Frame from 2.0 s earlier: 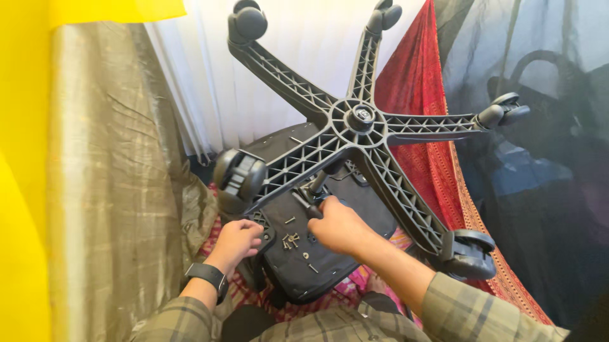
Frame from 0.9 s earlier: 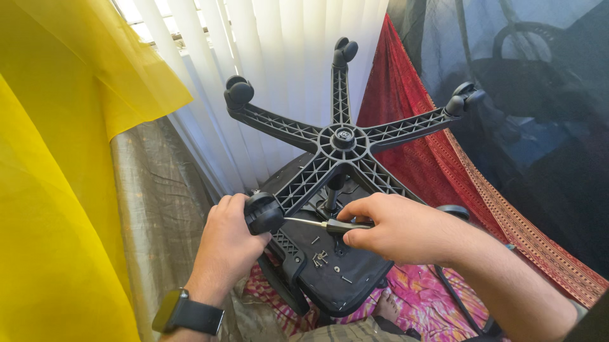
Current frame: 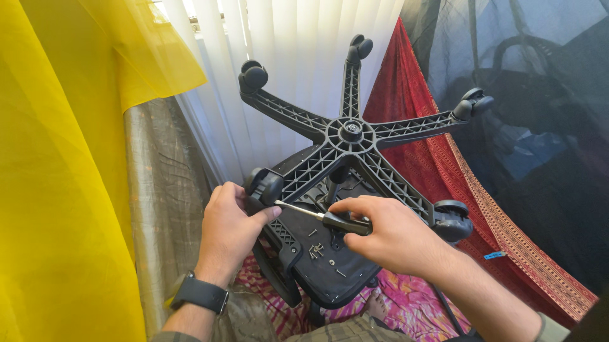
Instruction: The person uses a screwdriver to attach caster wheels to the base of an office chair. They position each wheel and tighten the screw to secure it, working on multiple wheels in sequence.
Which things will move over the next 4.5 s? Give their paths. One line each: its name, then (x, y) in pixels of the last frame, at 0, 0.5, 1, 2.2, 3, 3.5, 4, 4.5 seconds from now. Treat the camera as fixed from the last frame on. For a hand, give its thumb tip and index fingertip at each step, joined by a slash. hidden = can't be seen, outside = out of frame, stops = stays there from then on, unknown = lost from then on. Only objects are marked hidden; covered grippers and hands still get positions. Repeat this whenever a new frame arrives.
black-handled flathead screwdriver: (327, 219) (329, 219) (326, 223) (305, 223) (298, 222) (292, 234) (296, 234) (309, 234)
black caster wheel: (264, 186) (262, 184) (258, 183) (251, 173) stops
left hand: (275, 212)/(248, 200) (272, 211)/(247, 195) (269, 211)/(242, 201) (250, 197)/(236, 182) (251, 196)/(243, 172) (254, 197)/(243, 175) (261, 195)/(243, 179) (266, 202)/(234, 183)
right hand: (350, 238)/(331, 207) (352, 244)/(331, 210) (341, 241)/(329, 215) (311, 235)/(299, 222) (299, 231)/(298, 235) (283, 242)/(303, 253) (286, 244)/(303, 254) (301, 244)/(317, 252)

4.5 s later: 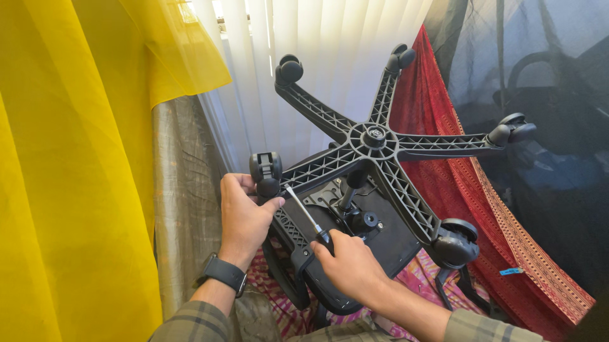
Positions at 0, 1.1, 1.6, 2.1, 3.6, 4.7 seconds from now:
black-handled flathead screwdriver: (322, 235) (297, 182) (339, 162) (341, 159) (299, 171) (321, 155)
black caster wheel: (265, 171) (275, 204) (265, 190) (265, 190) (276, 181) (290, 192)
left hand: (281, 201)/(250, 180) (279, 220)/(259, 183) (282, 218)/(257, 203) (254, 212)/(249, 190) (258, 186)/(263, 180) (245, 198)/(245, 200)
right hand: (313, 244)/(328, 253) (273, 218)/(294, 177) (323, 182)/(330, 175) (316, 173)/(332, 172) (276, 212)/(311, 176) (309, 175)/(313, 169)

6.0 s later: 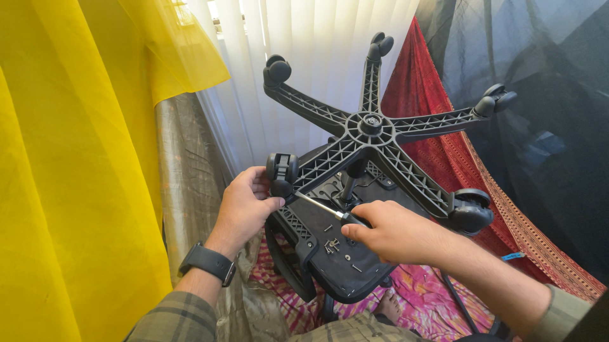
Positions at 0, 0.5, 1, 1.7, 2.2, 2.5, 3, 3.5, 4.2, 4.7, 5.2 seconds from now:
black-handled flathead screwdriver: (345, 219) (329, 224) (318, 225) (319, 232) (320, 234) (326, 218) (315, 227) (312, 235) (329, 221) (313, 232) (315, 232)
black five-legged chair base: (370, 127) (370, 129) (370, 130) (372, 131) (373, 134) (372, 128) (374, 131) (376, 137) (373, 133) (377, 139) (381, 134)
black caster wheel: (282, 172) (281, 173) (276, 169) (283, 173) (284, 174) (287, 173) (284, 173) (280, 182) (288, 181) (284, 185) (280, 185)
right hand: (340, 230)/(357, 236) (323, 231)/(340, 244) (309, 231)/(326, 239) (311, 239)/(324, 241) (311, 241)/(322, 240) (323, 233)/(341, 230) (306, 235)/(321, 237) (307, 240)/(318, 241) (326, 236)/(344, 241) (309, 240)/(318, 242) (309, 236)/(322, 235)

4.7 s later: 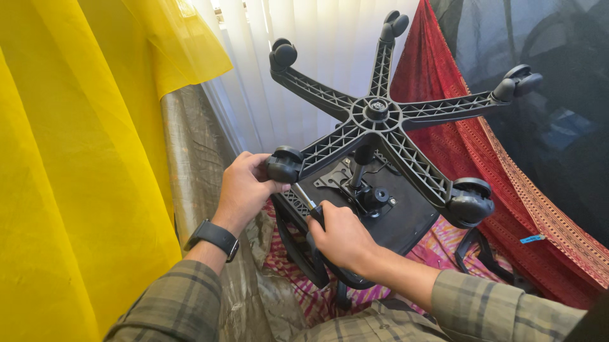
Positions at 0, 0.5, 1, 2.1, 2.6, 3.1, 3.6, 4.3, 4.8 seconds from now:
black-handled flathead screwdriver: (315, 211) (317, 211) (310, 198) (329, 211) (308, 208) (303, 210) (306, 209) (299, 188) (326, 212)
black caster wheel: (284, 165) (279, 165) (282, 168) (263, 161) (261, 160) (260, 159) (264, 157) (268, 159) (270, 159)
left hand: (288, 187)/(279, 159) (287, 192)/(275, 152) (297, 186)/(272, 154) (264, 178)/(260, 143) (274, 172)/(251, 144) (270, 174)/(255, 146) (273, 174)/(260, 143) (282, 175)/(263, 149) (286, 172)/(267, 149)
right hand: (310, 219)/(320, 221) (312, 215)/(324, 214) (307, 207)/(319, 208) (324, 219)/(339, 221) (304, 215)/(319, 219) (296, 216)/(309, 217) (298, 215)/(312, 216) (293, 195)/(304, 196) (317, 215)/(335, 226)

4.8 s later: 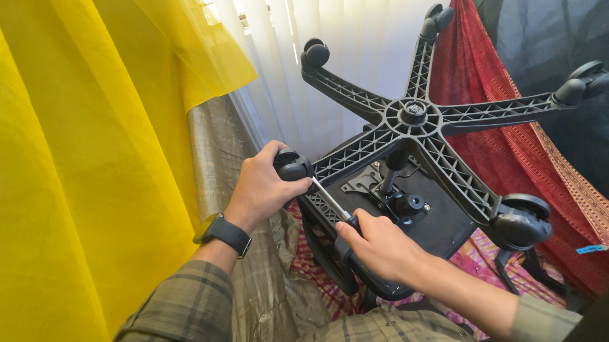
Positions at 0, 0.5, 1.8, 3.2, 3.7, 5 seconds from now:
black-handled flathead screwdriver: (349, 220) (337, 211) (345, 224) (367, 163) (387, 155) (500, 166)
black five-legged chair base: (412, 117) (411, 117) (403, 114) (403, 114) (403, 114) (397, 114)
black caster wheel: (292, 166) (296, 168) (281, 105) (329, 142) (331, 146) (324, 142)
black caster wheel: (522, 220) (522, 220) (522, 220) (522, 220) (522, 220) (493, 221)
left hand: (308, 179)/(289, 155) (310, 179)/(292, 160) (287, 88)/(290, 99) (346, 158)/(326, 130) (335, 162)/(325, 134) (410, 188)/(395, 176)
right hand: (340, 224)/(358, 235) (327, 212)/(350, 225) (337, 225)/(347, 239) (350, 172)/(360, 182) (368, 165)/(376, 174) (474, 179)/(484, 191)

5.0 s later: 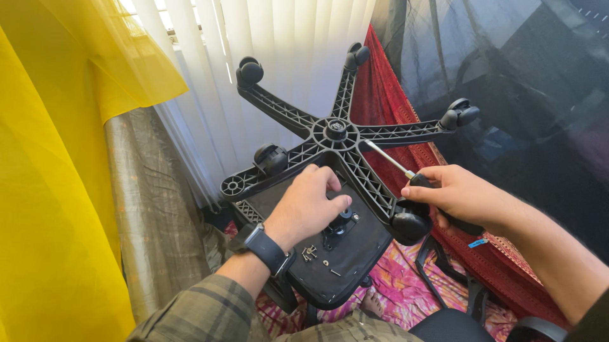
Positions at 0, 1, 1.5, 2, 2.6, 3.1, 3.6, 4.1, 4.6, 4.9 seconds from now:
black-handled flathead screwdriver: (418, 180) (403, 204) (408, 207) (413, 204) (413, 202) (416, 197) (402, 184) (364, 195) (323, 188) (307, 183)
black caster wheel: (411, 221) (405, 224) (405, 224) (405, 224) (405, 224) (405, 224) (395, 219) (341, 224) (282, 207) (255, 193)
left hand: (348, 200)/(335, 190) (339, 209)/(326, 204) (334, 201)/(320, 198) (335, 202)/(319, 198) (338, 209)/(321, 205) (339, 210)/(323, 207) (375, 244)/(351, 209) (346, 251)/(332, 212) (292, 234)/(280, 196) (269, 215)/(254, 181)
right hand: (399, 190)/(407, 201) (393, 219)/(406, 207) (403, 220)/(420, 208) (396, 211)/(418, 196) (391, 211)/(420, 187) (393, 205)/(422, 178) (390, 188)/(399, 207) (355, 206)/(368, 221) (313, 200)/(318, 208) (295, 193)/(298, 200)

